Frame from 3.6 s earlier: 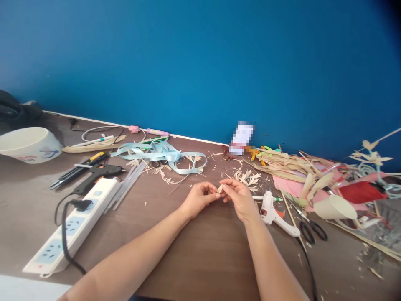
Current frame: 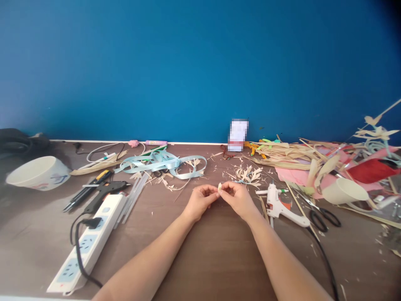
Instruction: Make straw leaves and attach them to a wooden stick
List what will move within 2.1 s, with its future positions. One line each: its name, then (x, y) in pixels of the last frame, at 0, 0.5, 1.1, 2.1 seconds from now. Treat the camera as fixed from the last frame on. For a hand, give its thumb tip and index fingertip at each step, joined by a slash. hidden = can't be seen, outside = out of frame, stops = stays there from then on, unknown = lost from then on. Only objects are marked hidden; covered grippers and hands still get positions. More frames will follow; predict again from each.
right hand: (221, 191)/(219, 193) (221, 189)/(221, 191) (220, 189)/(221, 192) (284, 195)/(280, 184)

